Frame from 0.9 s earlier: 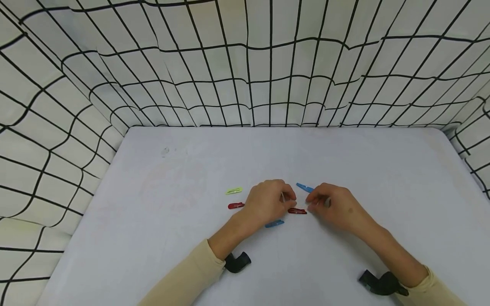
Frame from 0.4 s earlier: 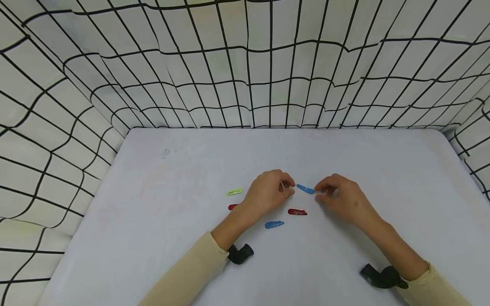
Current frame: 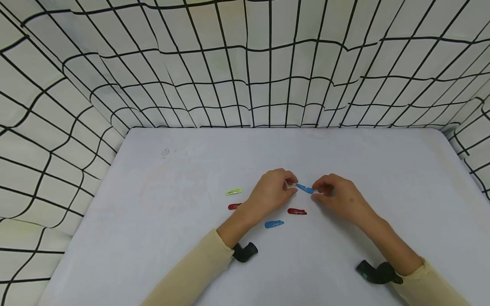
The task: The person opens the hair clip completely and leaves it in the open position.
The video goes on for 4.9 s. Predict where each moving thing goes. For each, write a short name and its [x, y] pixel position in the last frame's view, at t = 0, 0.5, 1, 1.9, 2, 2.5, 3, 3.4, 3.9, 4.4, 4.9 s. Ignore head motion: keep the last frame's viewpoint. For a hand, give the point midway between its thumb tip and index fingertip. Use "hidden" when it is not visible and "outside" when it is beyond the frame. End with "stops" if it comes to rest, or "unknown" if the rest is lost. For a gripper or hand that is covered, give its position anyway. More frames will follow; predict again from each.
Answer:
right hand: [304, 193] [303, 192] [302, 192] [300, 192] [300, 192] [300, 189] [299, 183] stops

